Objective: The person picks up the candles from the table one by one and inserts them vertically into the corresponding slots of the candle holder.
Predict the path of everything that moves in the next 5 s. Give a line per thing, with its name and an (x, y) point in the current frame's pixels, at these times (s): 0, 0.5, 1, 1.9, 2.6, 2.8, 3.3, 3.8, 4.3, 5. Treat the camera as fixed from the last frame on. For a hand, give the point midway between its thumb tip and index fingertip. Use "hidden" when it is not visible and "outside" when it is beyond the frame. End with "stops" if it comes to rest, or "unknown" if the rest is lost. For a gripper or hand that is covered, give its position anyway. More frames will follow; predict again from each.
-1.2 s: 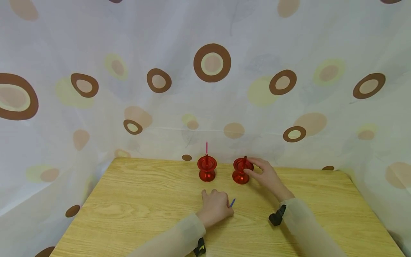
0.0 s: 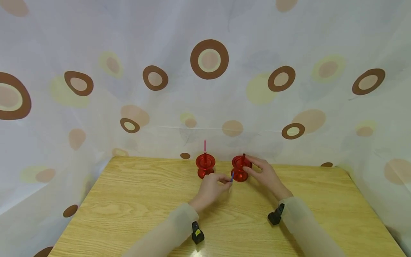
thin blue candle: (232, 178) (234, 166) (237, 157) (243, 145) (245, 145) (245, 146) (245, 147) stops
left hand: (236, 180) (239, 166) (242, 158) (247, 147) (249, 146) (249, 147) stops

